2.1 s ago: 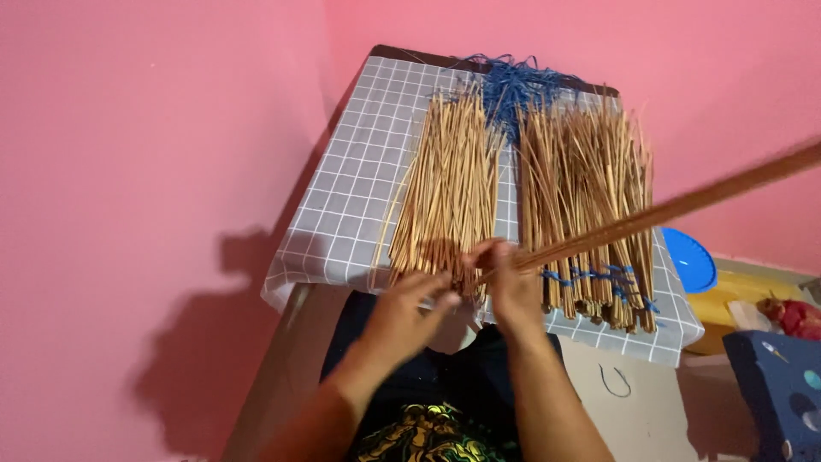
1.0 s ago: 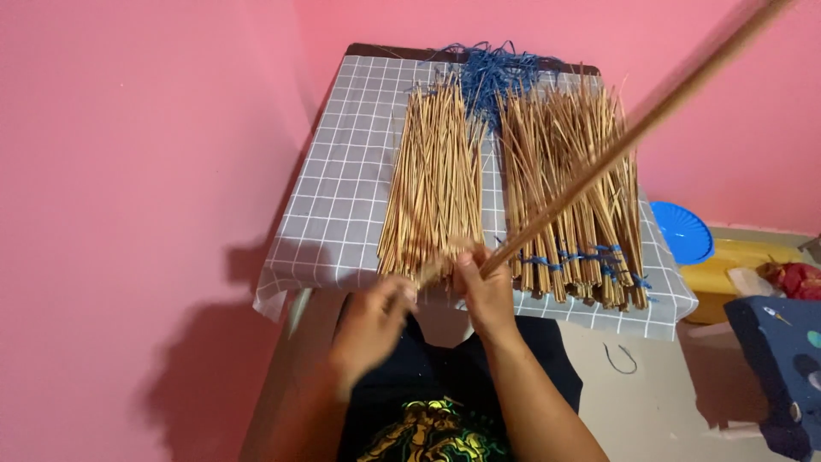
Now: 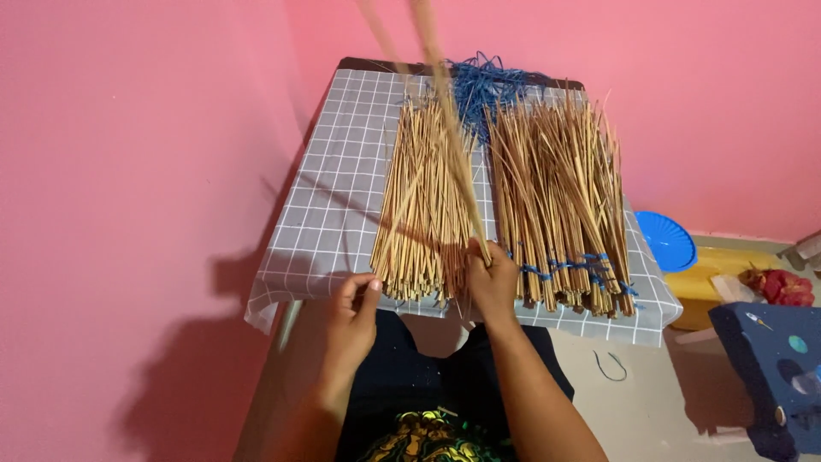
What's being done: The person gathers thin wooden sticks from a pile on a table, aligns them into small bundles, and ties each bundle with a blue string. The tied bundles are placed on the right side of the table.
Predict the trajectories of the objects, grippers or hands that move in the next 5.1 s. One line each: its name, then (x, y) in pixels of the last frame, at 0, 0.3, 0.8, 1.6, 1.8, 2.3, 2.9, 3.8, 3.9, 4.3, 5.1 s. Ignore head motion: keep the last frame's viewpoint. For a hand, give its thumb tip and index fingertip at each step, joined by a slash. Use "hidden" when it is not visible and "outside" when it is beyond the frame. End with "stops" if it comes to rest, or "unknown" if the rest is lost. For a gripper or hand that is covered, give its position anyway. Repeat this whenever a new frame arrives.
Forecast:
bundle of thin wooden sticks: (452, 128) (592, 139) (515, 126) (581, 130) (553, 145) (654, 173) (528, 137) (595, 133) (600, 130) (613, 167) (590, 129)
thin wooden stick: hidden hidden hidden (326, 158) (484, 211) hidden hidden hidden hidden hidden hidden
thin wooden stick: hidden hidden hidden hidden hidden (360, 138) (509, 204) hidden hidden hidden hidden
left hand: (377, 286)/(382, 282) (436, 301)/(440, 294) (378, 246)/(375, 252) (307, 265)/(316, 274) (396, 300)/(406, 294) (370, 283)/(376, 276) (432, 307)/(436, 297) (339, 270)/(342, 275) (324, 266)/(325, 272) (412, 304)/(415, 301) (370, 253)/(368, 259)
right hand: (468, 254)/(461, 258) (452, 256)/(433, 269) (475, 243)/(463, 267) (481, 250)/(472, 260) (432, 258)/(422, 253) (505, 225)/(494, 232) (445, 253)/(426, 269) (482, 245)/(465, 260) (482, 245)/(466, 258) (443, 258)/(428, 264) (482, 249)/(464, 259)

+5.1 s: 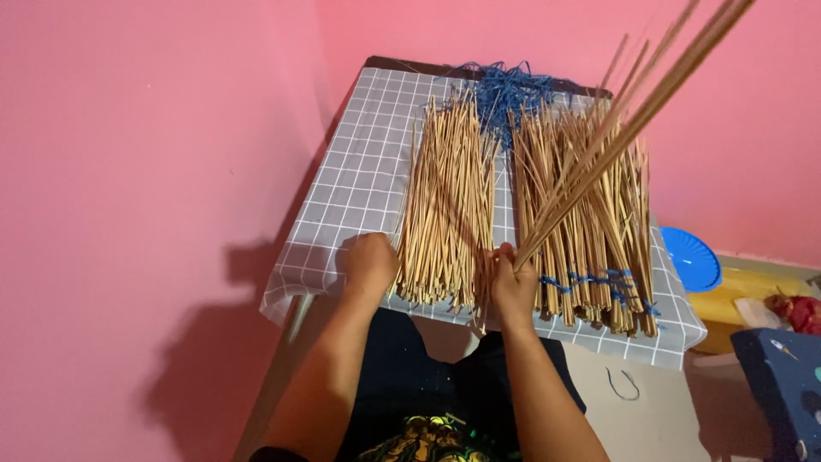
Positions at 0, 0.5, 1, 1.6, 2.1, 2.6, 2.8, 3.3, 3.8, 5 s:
bundle of thin wooden sticks: (625, 137) (645, 145) (626, 143) (686, 179) (696, 209) (619, 153) (658, 248) (626, 159) (526, 138) (645, 149)
thin wooden stick: hidden (387, 188) (397, 293) (404, 285) (417, 281) (531, 259) hidden hidden hidden hidden
left hand: (388, 252)/(386, 256) (348, 243)/(351, 243) (299, 316)/(311, 311) (284, 317)/(296, 311) (292, 320)/(301, 318) (413, 320)/(421, 322) (393, 299)/(415, 281) (392, 251)/(407, 250) (376, 266)/(369, 265) (454, 262)/(445, 268)
right hand: (503, 254)/(484, 263) (505, 252)/(485, 263) (499, 248)/(495, 228) (521, 261)/(512, 241) (546, 246)/(541, 241) (460, 278)/(441, 288) (489, 268)/(465, 277) (451, 275)/(456, 288) (486, 252)/(478, 264) (507, 252)/(490, 262)

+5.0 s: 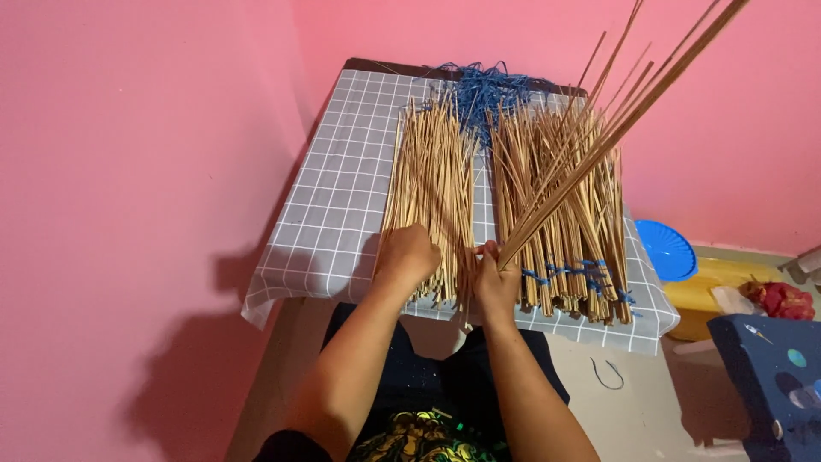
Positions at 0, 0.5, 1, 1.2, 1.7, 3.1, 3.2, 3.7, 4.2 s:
bundle of thin wooden sticks: (609, 141) (636, 178) (665, 193) (668, 197) (638, 119) (624, 132) (598, 127) (523, 133) (417, 188)
thin wooden stick: hidden hidden hidden hidden hidden (343, 163) (364, 156) (360, 141) hidden
left hand: (434, 258)/(426, 264) (459, 291)/(460, 283) (459, 259)/(461, 249) (455, 240)/(461, 242) (420, 280)/(438, 269) (330, 263)/(346, 268) (346, 268)/(362, 266) (351, 246)/(356, 250) (426, 277)/(405, 216)
right hand: (484, 246)/(468, 256) (461, 248)/(450, 260) (489, 261)/(475, 259) (498, 261)/(483, 256) (471, 234)/(453, 243) (487, 235)/(470, 248) (467, 238)/(451, 245) (488, 228)/(466, 251) (402, 282)/(411, 297)

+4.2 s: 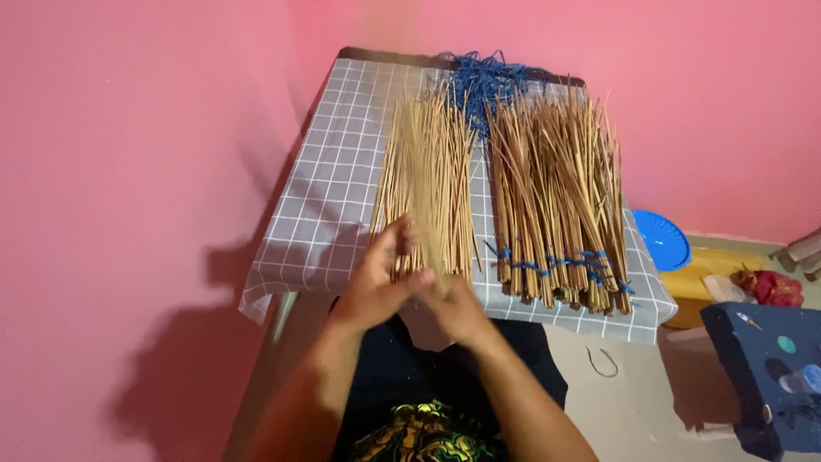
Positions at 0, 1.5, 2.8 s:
bundle of thin wooden sticks: (421, 186) (299, 209) (309, 221)
left hand: (432, 277)/(409, 215) (419, 267)/(409, 300) (426, 317)/(427, 367)
right hand: (406, 282)/(415, 297) (441, 336)/(439, 327) (457, 382)/(439, 399)

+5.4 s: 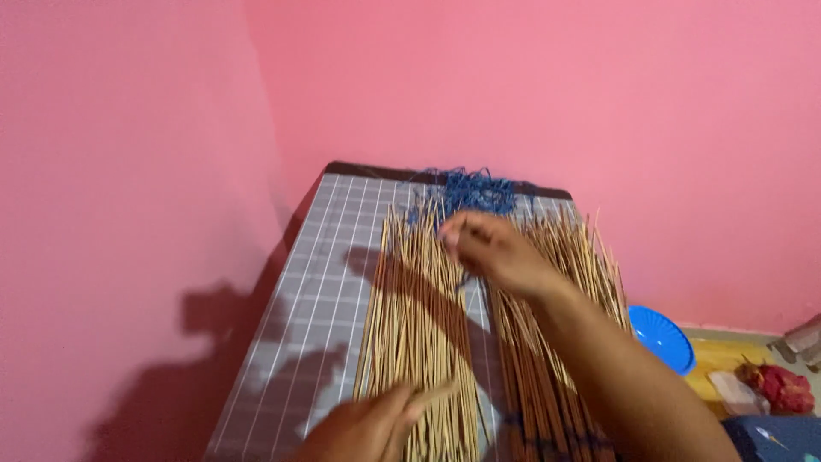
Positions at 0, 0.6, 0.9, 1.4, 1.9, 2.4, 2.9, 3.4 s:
bundle of thin wooden sticks: (423, 400) (319, 392) (317, 370) (286, 363) (283, 377) (315, 358) (306, 356) (283, 359)
short blue string: (463, 272) (435, 329) (438, 318) (436, 374) (413, 349) (448, 381) (413, 326) (425, 360)
left hand: (424, 429)/(447, 380) (425, 329)/(444, 282) (424, 321)/(442, 280) (420, 373)/(414, 390) (407, 356)/(414, 309) (429, 391)/(452, 362) (410, 322)/(417, 303) (421, 352)/(422, 362)
right hand: (455, 237)/(447, 248) (454, 342)/(439, 343) (451, 349)/(443, 329) (461, 363)/(449, 364) (412, 347)/(401, 349) (454, 351)/(453, 353) (430, 336)/(423, 330) (434, 358)/(428, 349)

